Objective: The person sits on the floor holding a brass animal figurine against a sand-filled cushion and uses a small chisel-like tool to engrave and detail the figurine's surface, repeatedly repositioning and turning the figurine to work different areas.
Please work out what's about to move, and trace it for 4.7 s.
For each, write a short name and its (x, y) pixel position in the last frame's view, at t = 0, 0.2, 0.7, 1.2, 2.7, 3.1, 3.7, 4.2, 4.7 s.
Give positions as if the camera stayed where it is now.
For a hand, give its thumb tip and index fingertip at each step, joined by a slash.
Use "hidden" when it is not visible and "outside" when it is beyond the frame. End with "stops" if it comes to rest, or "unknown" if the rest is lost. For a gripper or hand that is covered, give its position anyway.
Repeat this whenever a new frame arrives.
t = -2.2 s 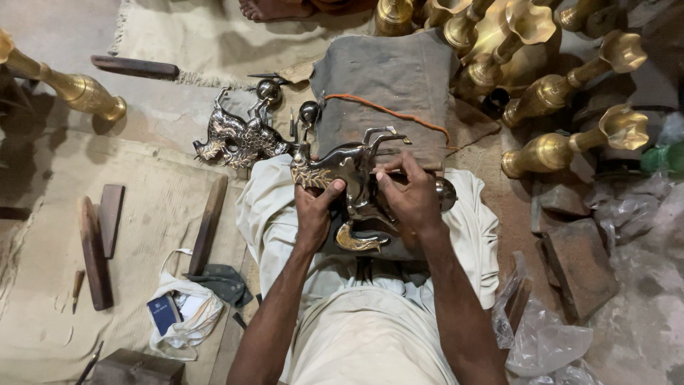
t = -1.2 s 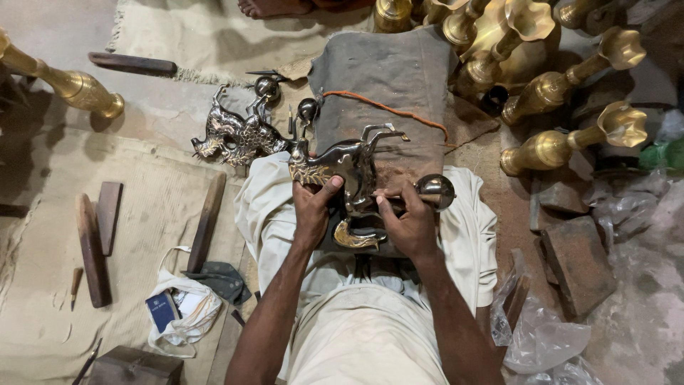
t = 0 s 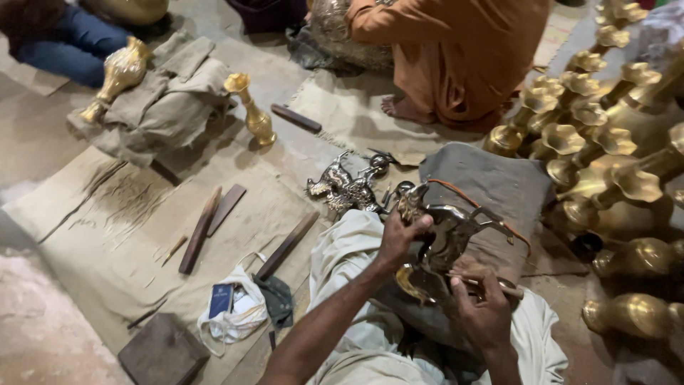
dark metal horse figurine with golden mane: (444, 230) (461, 217) (482, 224) (486, 223) (488, 225) stops
small wooden-handled engraving chisel: (486, 284) (498, 283) (588, 274) (566, 253) (579, 245) (579, 247) (573, 245) (572, 246) (565, 233)
left hand: (433, 215)/(428, 208) (450, 197)/(444, 176) (487, 203)/(496, 178) (488, 201)/(493, 175) (501, 217)/(496, 166) (498, 220)/(494, 168) (496, 219)/(490, 169) (489, 224)/(485, 173) (491, 225)/(485, 175)
right hand: (455, 280)/(461, 273) (466, 280)/(476, 273) (542, 259)/(560, 255) (524, 243)/(537, 237) (538, 235)/(551, 230) (541, 236)/(550, 234) (531, 238)/(539, 237) (526, 242)/(542, 238) (520, 233)/(535, 229)

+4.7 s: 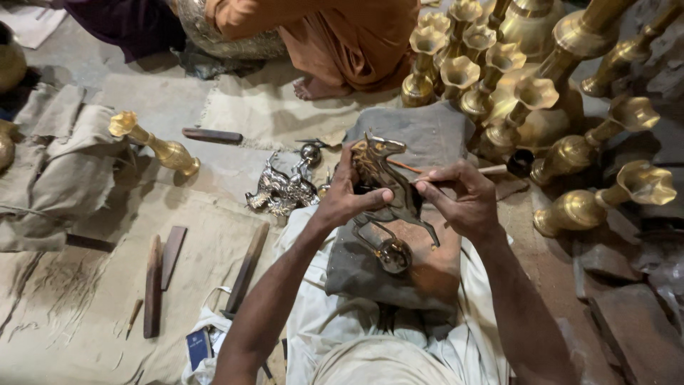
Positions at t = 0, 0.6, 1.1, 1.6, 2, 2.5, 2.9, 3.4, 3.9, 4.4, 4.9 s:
dark metal horse figurine with golden mane: (389, 199) (393, 198) (389, 194) (390, 196) (391, 196) (394, 196) (394, 191) (392, 192) (402, 198) (410, 201) (410, 200)
small wooden-handled engraving chisel: (462, 175) (462, 174) (462, 183) (464, 188) (464, 202) (469, 208) (468, 219) (463, 219) (472, 233) (496, 211) (484, 189)
left hand: (390, 195)/(373, 144) (393, 194)/(375, 140) (388, 191)/(372, 139) (388, 193)/(372, 139) (389, 193)/(372, 143) (393, 193)/(372, 141) (392, 188)/(375, 134) (393, 186)/(365, 131) (403, 192)/(382, 136) (413, 199)/(395, 139) (410, 200)/(394, 139)
right hand: (424, 189)/(435, 181) (428, 190)/(438, 182) (426, 194)/(436, 186) (426, 196)/(435, 189) (425, 204)/(437, 199) (430, 210)/(443, 205) (431, 209)/(443, 206) (426, 211)/(436, 210) (434, 229)/(440, 230) (450, 224)/(458, 220) (444, 197)/(456, 191)

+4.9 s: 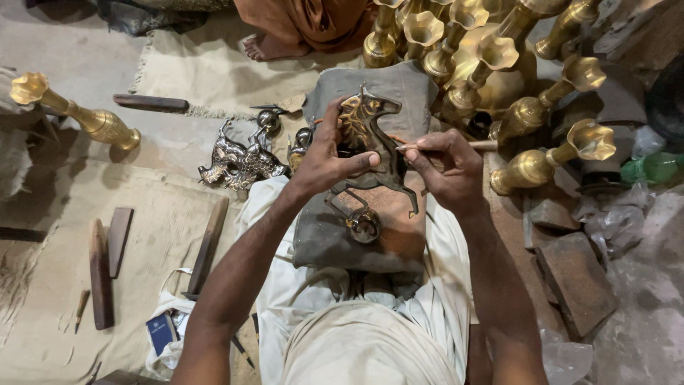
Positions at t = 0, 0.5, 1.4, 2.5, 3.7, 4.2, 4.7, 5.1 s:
dark metal horse figurine with golden mane: (377, 160) (372, 158) (381, 163) (376, 163) (357, 197) (349, 188) (347, 190) (338, 189)
small wooden-handled engraving chisel: (449, 147) (445, 147) (452, 180) hidden hidden (403, 214) (394, 205) (382, 200)
left hand: (378, 159)/(359, 96) (374, 154)/(354, 96) (384, 156)/(366, 98) (385, 137)/(365, 108) (371, 141)/(367, 139) (363, 139)/(362, 137) (356, 141)/(351, 143) (345, 138)/(345, 137)
right hand: (411, 156)/(422, 149) (409, 158)/(418, 153) (416, 176)/(423, 174) (455, 375)/(435, 366) (418, 317)/(412, 299) (362, 210)/(371, 202) (355, 207)/(361, 199) (347, 206)/(353, 203)

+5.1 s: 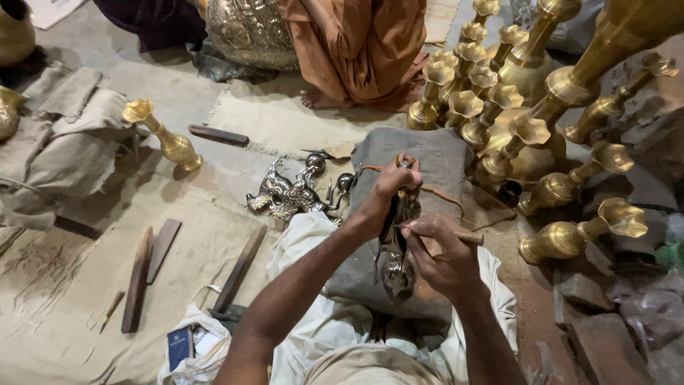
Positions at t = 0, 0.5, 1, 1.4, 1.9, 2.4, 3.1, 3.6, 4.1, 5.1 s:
dark metal horse figurine with golden mane: (400, 218) (401, 220) (400, 222) (400, 222) (401, 221) (399, 221) (398, 221) (384, 221) (382, 211) (383, 212)
small wooden-handled engraving chisel: (440, 232) (445, 238) (443, 239) (443, 242) (444, 247) (442, 249) (437, 256) (418, 257) (422, 249) (423, 257)
left hand: (414, 176)/(411, 176) (415, 178)/(412, 178) (413, 179)/(411, 178) (410, 180)/(409, 180) (410, 178)/(407, 180) (404, 180)/(406, 177) (403, 181)/(413, 167) (382, 187)/(391, 163) (377, 185)/(386, 153) (373, 187)/(380, 152)
right hand: (407, 233)/(415, 230) (408, 243)/(415, 239) (406, 246)/(415, 242) (407, 250)/(415, 244) (408, 251)/(417, 247) (404, 254)/(416, 250) (400, 258)/(412, 253) (384, 258)/(394, 252) (390, 250)/(399, 243) (390, 256)/(400, 249)

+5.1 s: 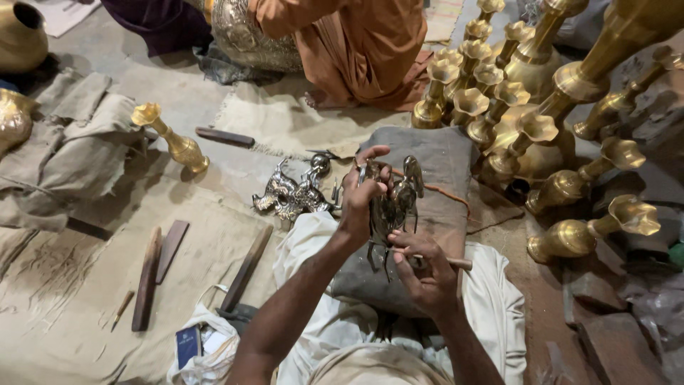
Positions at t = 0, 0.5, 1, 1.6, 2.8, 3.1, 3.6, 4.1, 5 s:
small wooden-handled engraving chisel: (431, 257) (426, 259) (445, 222) (436, 269) (426, 267) (427, 268) (426, 263) (424, 261) (434, 260)
right hand: (397, 256)/(407, 249) (394, 258)/(402, 252) (401, 227)/(418, 187) (403, 269)/(405, 261) (394, 266)/(397, 258) (395, 266)/(398, 258) (395, 262)/(397, 253) (393, 260)/(396, 252) (402, 257)/(404, 250)

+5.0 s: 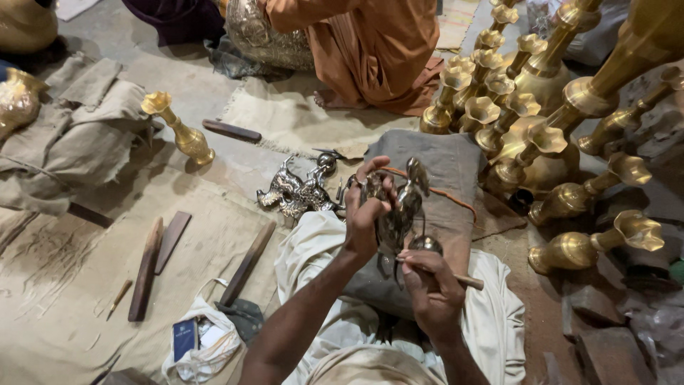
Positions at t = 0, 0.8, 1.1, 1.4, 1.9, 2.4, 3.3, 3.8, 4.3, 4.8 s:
dark metal horse figurine with golden mane: (393, 219) (396, 216) (399, 223) (399, 221) (413, 207) (415, 202) (417, 205) (414, 210) (412, 216) (411, 217)
small wooden-handled engraving chisel: (440, 272) (443, 264) (443, 277) (444, 270) (453, 241) (459, 233) (458, 247) (456, 259) (448, 268) (442, 269)
left hand: (382, 206)/(387, 159) (382, 205)/(381, 160) (382, 212)/(381, 167) (382, 211)/(382, 165) (400, 190)/(403, 149) (402, 185)/(405, 146) (398, 188)/(401, 149) (397, 193)/(399, 152) (395, 200)/(397, 157) (392, 201)/(395, 157)
right hand: (407, 267)/(410, 261) (415, 261)/(421, 252) (411, 270)/(421, 264) (410, 262)/(421, 258) (424, 240)/(421, 232) (423, 235)/(429, 230) (421, 244)/(433, 241) (423, 257)/(436, 251) (421, 262)/(431, 261) (418, 267)/(427, 266)

